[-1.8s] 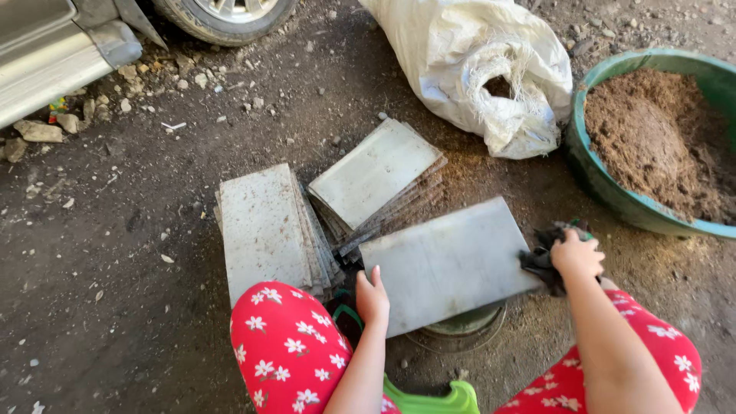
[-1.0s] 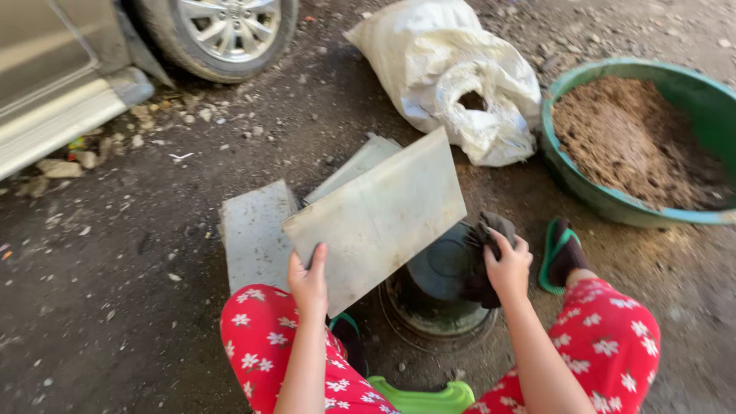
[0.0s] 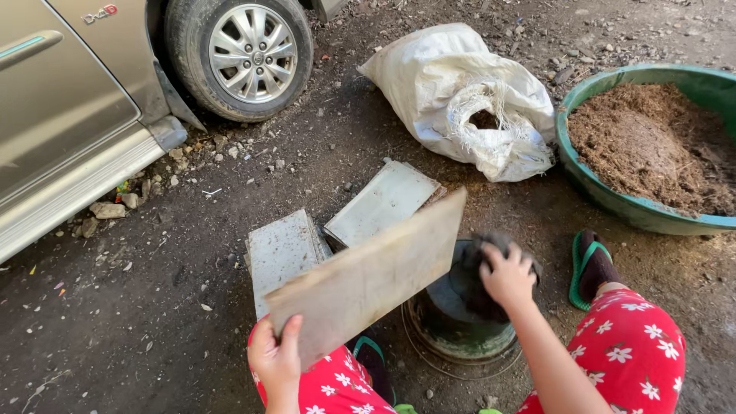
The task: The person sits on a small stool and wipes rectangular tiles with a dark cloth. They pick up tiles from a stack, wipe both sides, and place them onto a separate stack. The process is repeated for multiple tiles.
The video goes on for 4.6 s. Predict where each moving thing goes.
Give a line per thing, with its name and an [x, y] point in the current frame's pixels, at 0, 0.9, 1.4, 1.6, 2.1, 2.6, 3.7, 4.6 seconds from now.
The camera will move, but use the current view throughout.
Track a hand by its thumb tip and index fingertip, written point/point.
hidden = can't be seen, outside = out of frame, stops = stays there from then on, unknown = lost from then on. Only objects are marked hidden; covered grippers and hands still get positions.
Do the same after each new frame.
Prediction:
dark cloth: [489, 274] [495, 282] [495, 282] [495, 282] [489, 283] [485, 279] [483, 278] [480, 253]
gray rectangular tile: [370, 276] outside outside outside hidden hidden hidden hidden
gray rectangular tile: [382, 204] [382, 204] [382, 204] [382, 204] [382, 204] [380, 218] [393, 216] [353, 181]
left hand: [296, 316]/[288, 319] [344, 256]/[331, 235] [350, 280]/[344, 263] [361, 269]/[352, 253] [358, 254]/[362, 258] [366, 267]/[370, 270] [395, 264]/[399, 268] [317, 232]/[315, 223]
right hand: [483, 268]/[485, 245] outside outside unknown

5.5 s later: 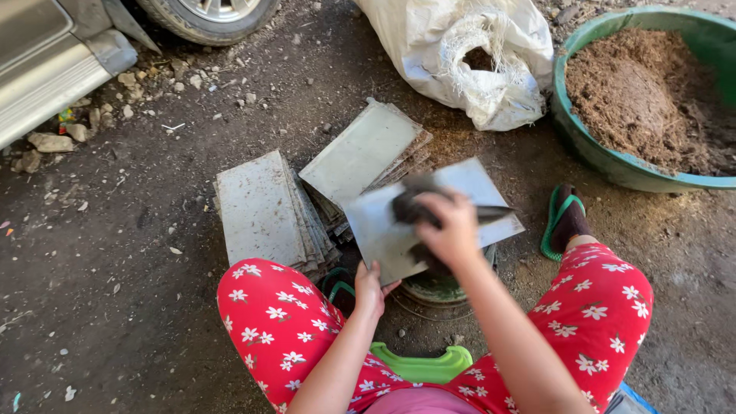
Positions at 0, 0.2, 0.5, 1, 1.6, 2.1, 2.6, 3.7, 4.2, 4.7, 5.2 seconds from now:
dark cloth: [423, 210] [400, 239] [493, 223] [471, 154] [451, 185] [503, 152] [479, 197] [512, 237] [418, 244] [516, 215] [411, 224]
gray rectangular tile: [432, 220] [438, 221] [427, 231] [435, 230] [430, 247] [436, 238] [428, 243] [433, 230] [425, 223] [426, 242] [433, 247]
left hand: [374, 260]/[379, 254] [379, 268]/[382, 260] [381, 276]/[386, 273] [360, 249]/[353, 249] [356, 267]/[357, 272] [359, 256]/[360, 261] [362, 241]/[360, 248] [401, 276]/[382, 259] [362, 264]/[346, 267] [354, 252]/[350, 249] [348, 255]/[343, 253]
right hand: [425, 229]/[423, 202] [384, 275]/[375, 247] [492, 229]/[495, 205] [471, 167]/[464, 140] [442, 198]/[436, 185] [494, 160]/[490, 145] [471, 206]/[469, 189] [508, 230]/[512, 206] [398, 272]/[389, 248] [510, 215]/[518, 197] [381, 253]/[369, 234]

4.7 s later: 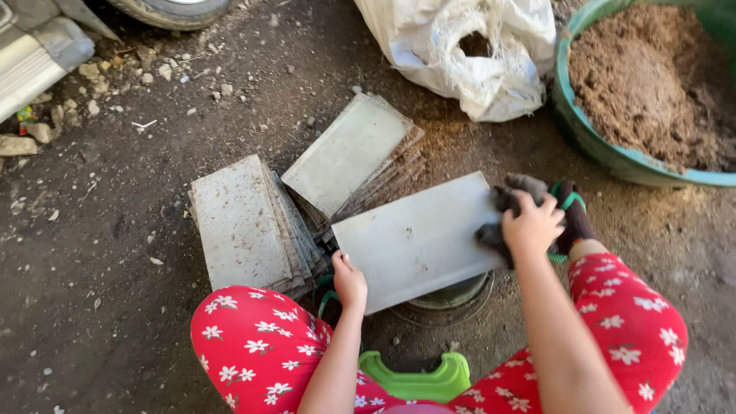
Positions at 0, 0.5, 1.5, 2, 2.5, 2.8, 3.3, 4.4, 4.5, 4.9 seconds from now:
dark cloth: [513, 209] [403, 225] [482, 141] [451, 209] [475, 234] [502, 229] [574, 203] [541, 217] [524, 227] [540, 187]
gray rectangular tile: [420, 241] [427, 246] [426, 221] [428, 271] [455, 308] [452, 307] [438, 266] [456, 232] [441, 238] [437, 250]
left hand: [345, 254]/[340, 250] [338, 256]/[334, 253] [343, 198]/[346, 197] [391, 221]/[393, 217] [432, 260]/[428, 240] [476, 287]/[473, 269] [372, 230]/[363, 227] [366, 259]/[378, 253] [363, 265]/[381, 259] [361, 216]/[354, 192]
right hand: [508, 212]/[516, 192] [372, 259]/[359, 239] [490, 142]/[480, 118] [461, 214]/[456, 194] [497, 219]/[497, 202] [547, 218]/[540, 200] [612, 196]/[623, 161] [558, 194]/[555, 182] [540, 213]/[540, 200] [569, 183]/[569, 159]

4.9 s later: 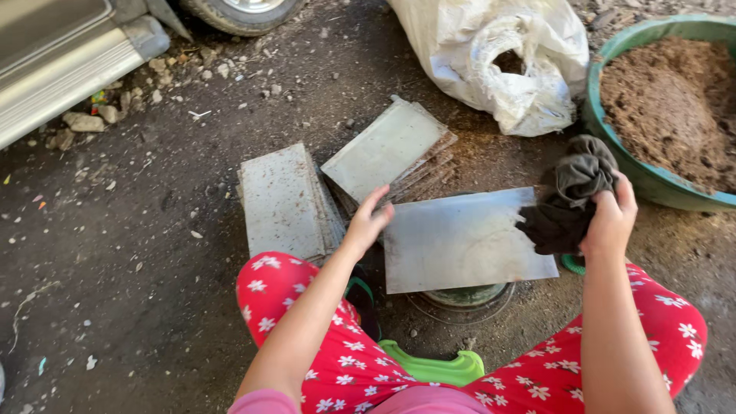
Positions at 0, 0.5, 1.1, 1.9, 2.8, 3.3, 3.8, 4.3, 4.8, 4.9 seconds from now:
dark cloth: [568, 195] [356, 181] [434, 162] [568, 197] [564, 236] [558, 225] [578, 213] [555, 207] [404, 241] [420, 235]
gray rectangular tile: [466, 240] [466, 240] [475, 248] [464, 246] [448, 244] [428, 243] [423, 250] [424, 254] [459, 256] [455, 257]
left hand: [393, 210]/[388, 189] [367, 179]/[387, 166] [394, 214]/[385, 213] [386, 238]/[384, 239] [383, 243]/[356, 226] [481, 258]/[502, 249] [482, 223]/[487, 207] [383, 195]/[361, 192] [376, 249]/[369, 253] [372, 251]/[365, 260]
right hand: [598, 193]/[599, 170] [367, 195]/[356, 172] [444, 164]/[437, 140] [558, 197]/[559, 177] [555, 235]/[560, 217] [549, 227]/[558, 207] [573, 214]/[590, 197] [556, 208]/[568, 185] [389, 265]/[379, 245] [403, 260]/[395, 240]

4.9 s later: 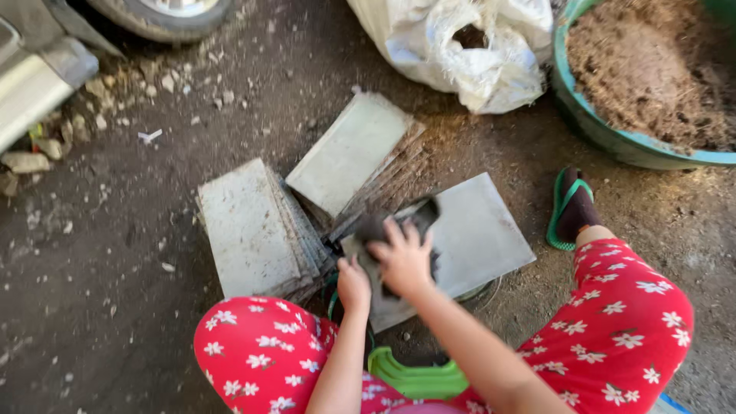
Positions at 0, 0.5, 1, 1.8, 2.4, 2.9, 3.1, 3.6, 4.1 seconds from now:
dark cloth: [397, 236] [536, 137] [461, 238] [472, 184] [520, 159] [507, 208] [478, 190] [441, 250] [441, 250]
gray rectangular tile: [438, 248] [438, 256] [430, 259] [425, 247] [440, 228] [390, 167] [404, 174] [340, 152] [356, 176]
left hand: [353, 255]/[348, 264] [355, 257]/[351, 266] [354, 257]/[352, 271] [361, 236]/[364, 232] [367, 243]/[369, 236] [310, 245]/[301, 242] [335, 244]/[323, 240] [284, 244]/[282, 243] [288, 268]/[293, 255]
right hand: [384, 262]/[372, 244] [524, 166]/[526, 142] [451, 264]/[445, 244] [475, 199]/[466, 176] [536, 156]/[532, 139] [539, 194]/[538, 176] [507, 183]/[513, 165] [475, 227]/[475, 211] [678, 153]/[723, 136]

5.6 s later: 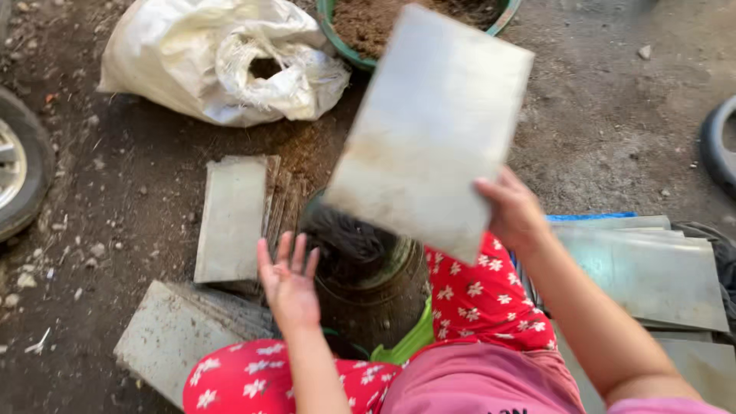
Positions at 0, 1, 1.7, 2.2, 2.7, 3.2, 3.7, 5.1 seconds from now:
dark cloth: [351, 238] [351, 238] [351, 238] [351, 238] [336, 246] [342, 245] [339, 247] [334, 240]
gray rectangular tile: [431, 132] [603, 271] hidden hidden hidden hidden hidden hidden
gray rectangular tile: [232, 220] [232, 220] [232, 220] [232, 220] [232, 220] [218, 230] [207, 228] [230, 220]
left hand: [280, 273]/[268, 247] [178, 300]/[161, 295] [174, 305]/[169, 294] [192, 289]/[185, 280] [231, 275]/[228, 280] [253, 273]/[256, 275] [244, 265]/[240, 271] [227, 260]/[225, 254]
right hand: [483, 188]/[476, 171] [597, 220]/[621, 206] [449, 151]/[465, 136] [449, 154]/[444, 155] [324, 265]/[311, 249] [332, 258]/[320, 246] [326, 260]/[315, 247] [320, 258]/[310, 236]

